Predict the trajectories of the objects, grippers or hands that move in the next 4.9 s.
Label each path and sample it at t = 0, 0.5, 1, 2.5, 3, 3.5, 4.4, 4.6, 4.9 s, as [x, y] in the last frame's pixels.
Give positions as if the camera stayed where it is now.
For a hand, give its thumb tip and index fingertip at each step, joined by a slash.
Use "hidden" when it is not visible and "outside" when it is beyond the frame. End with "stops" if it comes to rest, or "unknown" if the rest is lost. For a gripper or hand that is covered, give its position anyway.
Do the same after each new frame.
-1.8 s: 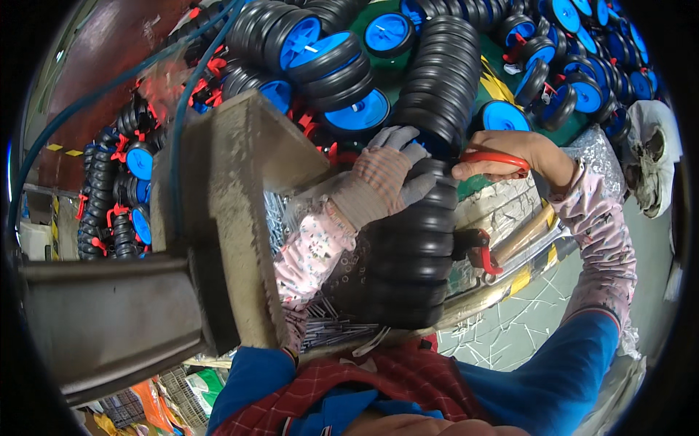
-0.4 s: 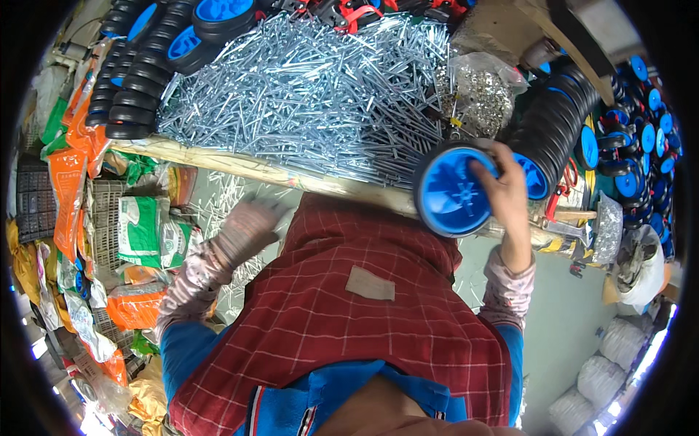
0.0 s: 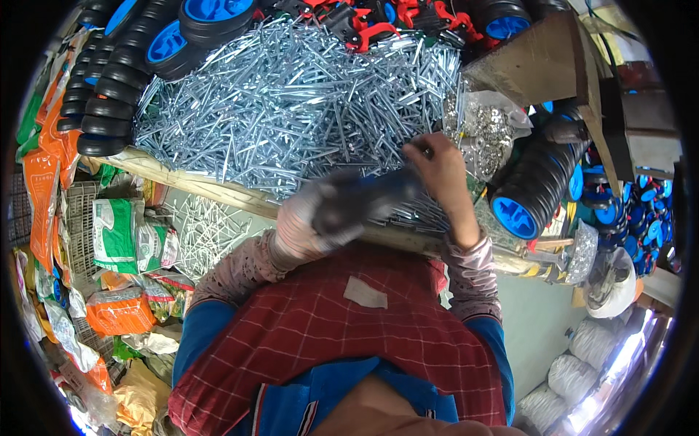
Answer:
black wheel with blue hub: [366, 202] [349, 131] [347, 116] [401, 241] [404, 259] [424, 278] [407, 250] stops
steel axle pin: hidden [436, 133] [374, 115] [427, 196] [438, 215] [460, 238] hidden hidden hidden
black caster bracket with red lever: hidden hidden hidden [439, 172] [432, 230] [453, 255] [431, 227] stops
black wheel with blue hub: [516, 216] [516, 216] [516, 216] [516, 216] [516, 216] [496, 211] [434, 198] stops
left hand: [363, 228]/[359, 183] [336, 159]/[320, 111] [319, 122]/[328, 94] [388, 240]/[371, 221] [395, 245]/[390, 237] [407, 274]/[427, 256] [385, 243]/[401, 236] stops
right hand: [408, 146]/[418, 146] [444, 146]/[438, 134] [387, 122]/[384, 114] [462, 186]/[446, 170] [457, 248]/[458, 225] [499, 227]/[516, 225] [474, 165]/[481, 162] [478, 157]/[480, 156] [477, 141]/[474, 142]

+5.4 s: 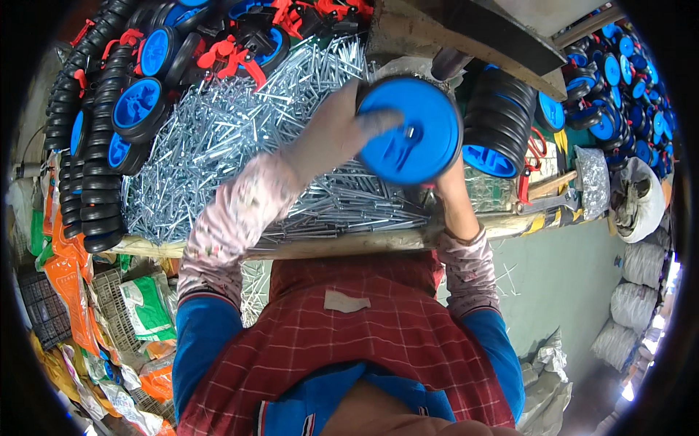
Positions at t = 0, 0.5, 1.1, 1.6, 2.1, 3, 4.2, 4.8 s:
black wheel with blue hub: [408, 130] [420, 107] hidden hidden hidden hidden hidden hidden
black caster bracket with red lever: [408, 191] [424, 165] hidden hidden hidden hidden hidden hidden
black wheel with blue hub: [394, 168] [404, 148] hidden hidden hidden hidden hidden hidden
black wheel with blue hub: [490, 159] [490, 159] [490, 159] [481, 156] [472, 150] [277, 191] [308, 193] [331, 259]
black caster bracket with red lever: hidden hidden hidden hidden hidden hidden [269, 65] [282, 182]
left hand: [396, 127]/[381, 100] [405, 86]/[393, 82] [303, 194]/[310, 178] [312, 210]/[316, 202] [320, 225]/[325, 208] [276, 226]/[253, 173] [302, 216]/[271, 176] [297, 261]/[305, 257]
right hand: [429, 132]/[424, 124] [429, 128]/[420, 122] [671, 185]/[666, 170] [482, 165]/[496, 133] [494, 146]/[500, 123] [360, 139]/[362, 130] [267, 72]/[277, 59] [297, 147]/[270, 148]

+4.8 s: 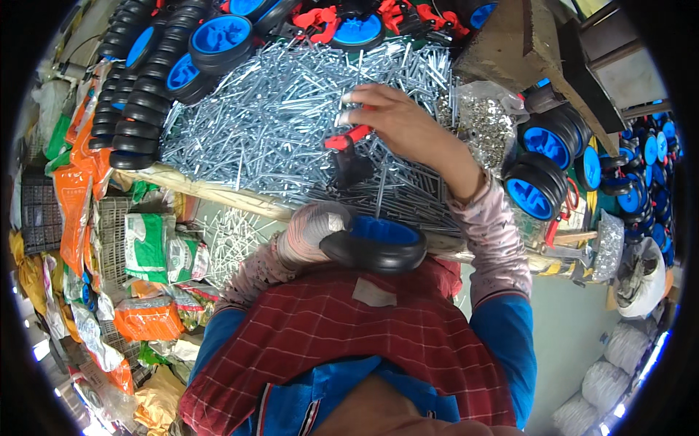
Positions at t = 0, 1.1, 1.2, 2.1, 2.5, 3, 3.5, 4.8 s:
black wheel with blue hub: [374, 242] [419, 277] [417, 273] [421, 266] [428, 280] [420, 266] [408, 253] [486, 135]
steel axle pin: [380, 194] [441, 245] [446, 243] [445, 216] [457, 235] hidden hidden [490, 135]
black caster bracket with red lever: [351, 155] [449, 228] [454, 230] [446, 234] [454, 254] [437, 236] [425, 223] [473, 190]
black wheel with blue hub: [530, 195] [530, 195] [530, 195] [524, 186] [467, 215] [457, 208] [434, 196] hidden
left hand: [347, 233]/[348, 234] [398, 269]/[413, 244] [403, 265]/[415, 245] [398, 254]/[399, 243] [408, 280]/[419, 263] [412, 254]/[424, 246] [387, 247]/[396, 235] [486, 125]/[475, 109]
right hand: [374, 127]/[351, 119] [465, 244]/[470, 217] [460, 255]/[468, 231] [529, 209]/[546, 195] [486, 225]/[500, 217] [468, 232]/[488, 205] [484, 151]/[490, 145] [482, 152]/[484, 141]

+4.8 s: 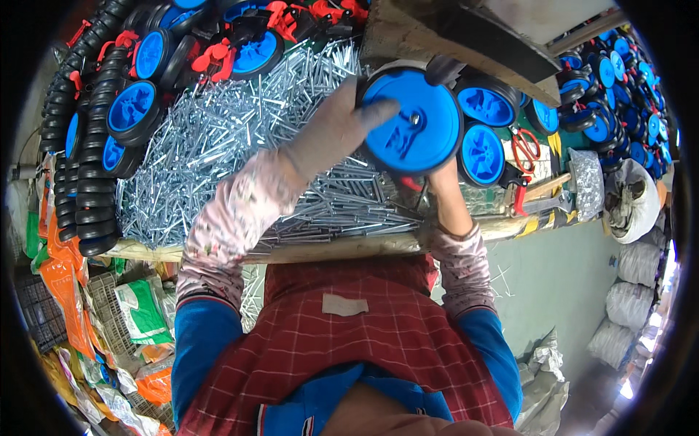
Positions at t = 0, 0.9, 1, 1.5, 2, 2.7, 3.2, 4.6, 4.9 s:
black wheel with blue hub: [410, 120] [486, 166] [655, 123] hidden hidden hidden hidden hidden hidden
black caster bracket with red lever: [412, 182] [487, 224] [634, 98] hidden hidden hidden hidden hidden hidden
black wheel with blue hub: hidden [462, 196] [641, 130] hidden hidden hidden hidden hidden hidden
black wheel with blue hub: [482, 155] [482, 155] [482, 155] [484, 156] [343, 228] [219, 212] [237, 185] [387, 231] [396, 262]
black caster bracket with red lever: [517, 189] [517, 189] [517, 189] [517, 189] [517, 189] [517, 189] [517, 189] [483, 178] [437, 183]
left hand: [397, 116]/[386, 98] [310, 208]/[320, 178] [300, 205]/[311, 185] [323, 227]/[326, 219] [318, 258]/[317, 210] [214, 230]/[211, 198] [234, 207]/[228, 179] [373, 249]/[362, 205] [369, 243]/[369, 239]
right hand: [414, 136]/[416, 123] [531, 170]/[525, 154] [638, 164]/[629, 152] [445, 184]/[461, 160] [371, 227]/[348, 200] [344, 113]/[348, 111] [356, 125]/[361, 120] [495, 184]/[501, 191] [448, 200]/[461, 185]

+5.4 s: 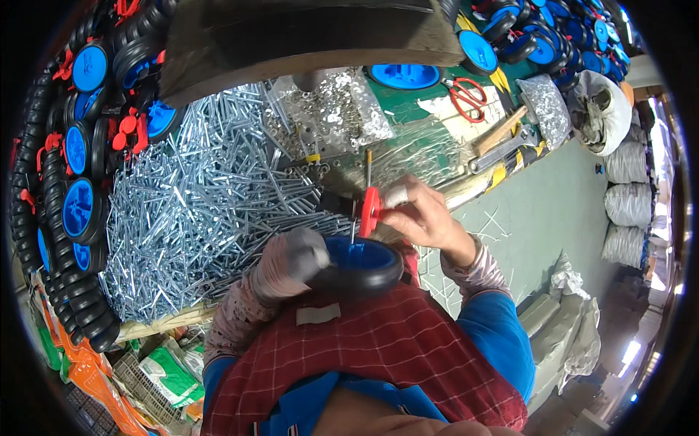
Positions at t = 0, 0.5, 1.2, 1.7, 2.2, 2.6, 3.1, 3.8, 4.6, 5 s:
black wheel with blue hub: [352, 265] [360, 268] [364, 279] [355, 285] [337, 278] [337, 273] [325, 249] [326, 105] hidden hidden
steel axle pin: [354, 227] [355, 205] [360, 218] [352, 227] hidden hidden hidden hidden hidden hidden
black caster bracket with red lever: [356, 208] [368, 226] [360, 241] [353, 249] [337, 244] [334, 238] [323, 218] [347, 167] hidden hidden
black wheel with blue hub: [476, 51] [476, 51] [497, 96] [358, 198] [333, 208] [332, 201] [315, 186] [320, 155] hidden hidden
left hand: [334, 275]/[322, 245] [336, 281]/[328, 264] [336, 299]/[333, 273] [339, 297]/[338, 267] [320, 291]/[324, 263] [324, 287]/[314, 265] [325, 270]/[296, 232] [289, 104]/[287, 94] [285, 235]/[284, 222] [276, 245]/[272, 222]
right hand: [382, 224]/[384, 201] [418, 177]/[402, 158] [505, 102]/[505, 87] [416, 195]/[377, 163] [360, 134]/[367, 125] [337, 130]/[340, 123] [350, 168]/[349, 150] [343, 114]/[332, 109] [471, 34]/[468, 6] [410, 70]/[409, 39]

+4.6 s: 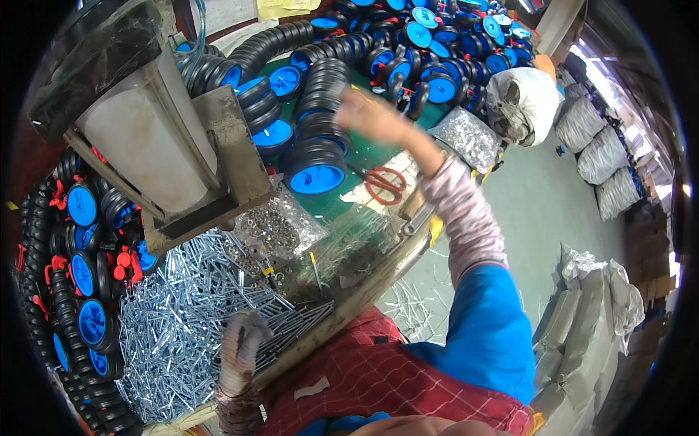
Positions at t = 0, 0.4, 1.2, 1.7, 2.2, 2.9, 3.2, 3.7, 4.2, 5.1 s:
black wheel with blue hub: [317, 177] [318, 185] [285, 327] [205, 337] [195, 316] [237, 340] [269, 359] [307, 397] [310, 389] [307, 373]
black wheel with blue hub: [317, 154] [313, 160] [246, 329] [261, 331] [261, 331] [261, 331] [261, 331] [261, 331] [285, 316] [274, 327]
steel axle pin: hidden hidden hidden hidden [202, 298] [227, 317] [238, 324] [263, 337] [286, 348] hidden
black caster bracket with red lever: hidden hidden hidden hidden hidden [176, 214] [214, 300] [272, 359] [288, 363] [284, 351]
left hand: [259, 330]/[259, 321] [258, 340]/[252, 324] [293, 355]/[286, 359] [212, 356]/[184, 340] [197, 338]/[183, 315] [231, 357]/[219, 344] [237, 366]/[246, 364] [283, 405]/[276, 401] [290, 392]/[279, 391] [295, 385]/[279, 376]
right hand: [357, 121]/[347, 98] [322, 175]/[311, 151] [267, 307]/[257, 296] [241, 246]/[247, 236] [213, 309]/[198, 307] [184, 228]/[189, 210] [233, 301]/[226, 285] [306, 370]/[273, 350] [288, 292]/[295, 277] [278, 288]/[271, 281]

